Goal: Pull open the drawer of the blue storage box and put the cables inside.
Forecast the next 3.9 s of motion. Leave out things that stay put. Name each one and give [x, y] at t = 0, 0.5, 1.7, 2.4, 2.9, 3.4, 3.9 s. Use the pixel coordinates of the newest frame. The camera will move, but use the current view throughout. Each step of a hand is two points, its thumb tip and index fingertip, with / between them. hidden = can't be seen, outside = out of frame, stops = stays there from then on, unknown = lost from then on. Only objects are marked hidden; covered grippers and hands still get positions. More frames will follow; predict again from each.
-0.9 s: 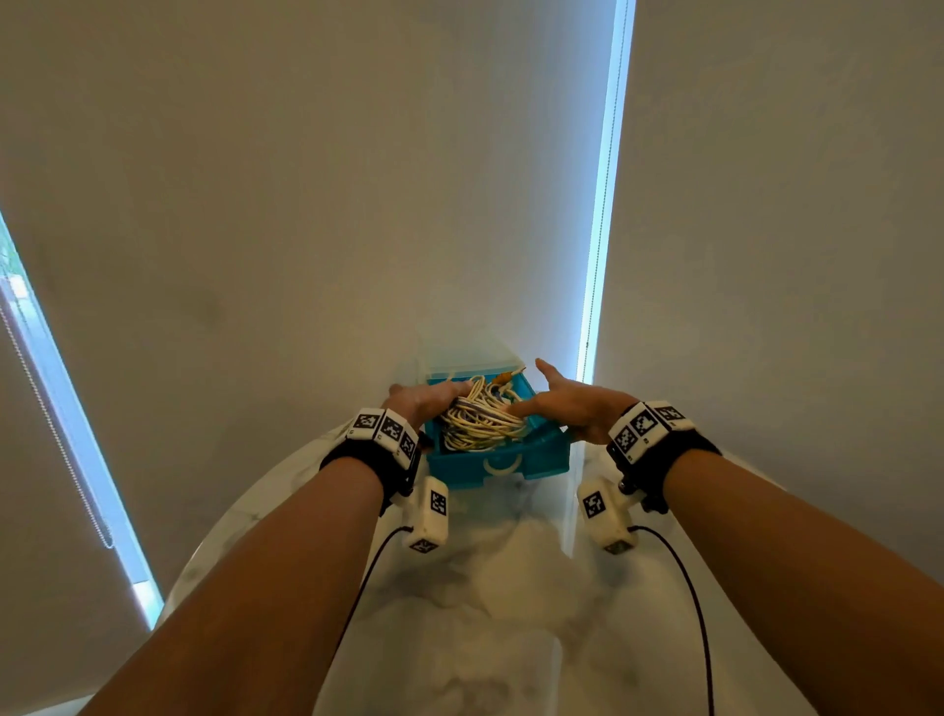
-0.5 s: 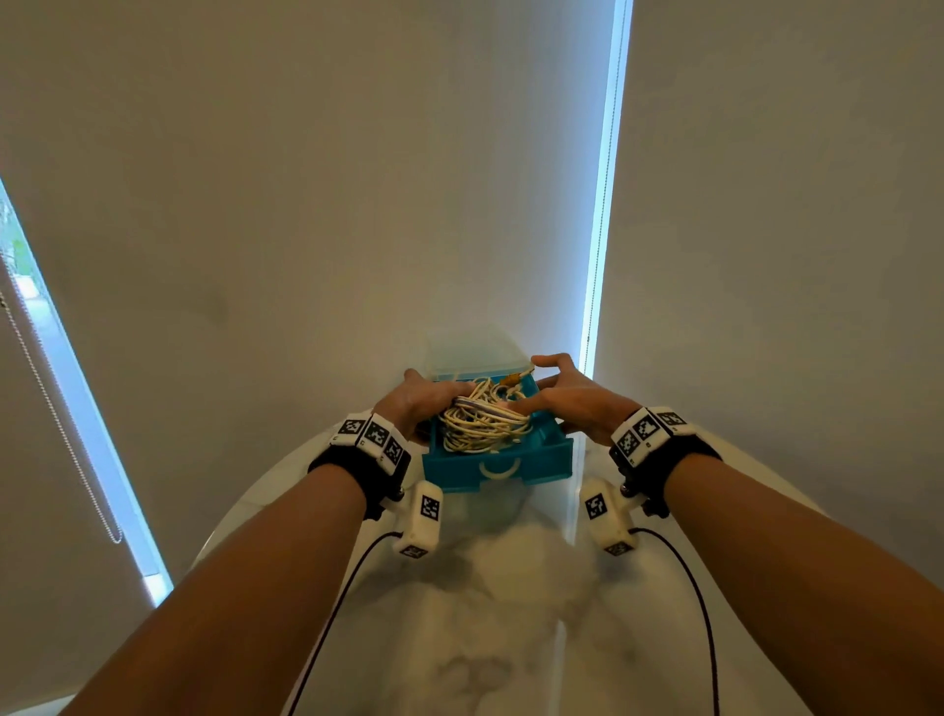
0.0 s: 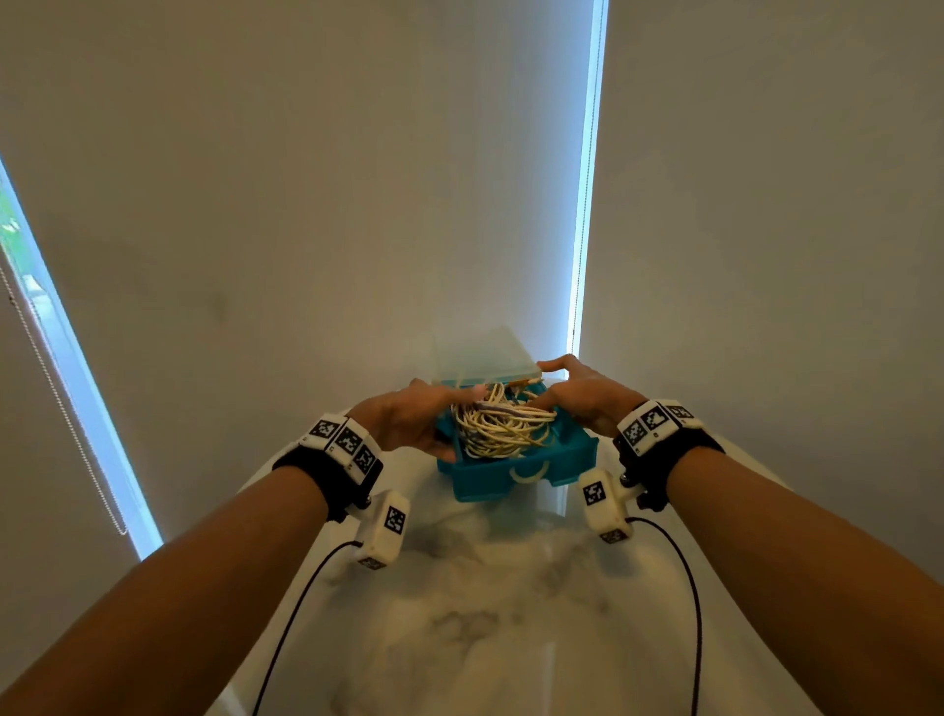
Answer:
bundle of white cables: [501, 422] [490, 416] [490, 399] [486, 391] [488, 387] [467, 382] [481, 373]
blue plastic drawer with white handle: [519, 456] [506, 452] [505, 429] [493, 413] [488, 408] [483, 399] [483, 389]
left hand: [483, 388]/[473, 413] [475, 390]/[448, 413] [473, 380]/[458, 406] [477, 381]/[442, 404] [469, 384]/[442, 402] [483, 400]/[462, 358] [474, 390]/[458, 355]
right hand: [524, 416]/[535, 376] [518, 391]/[534, 370] [522, 374]/[519, 373] [514, 393]/[502, 385] [499, 406]/[490, 374] [503, 401]/[491, 371] [505, 367]/[504, 367]

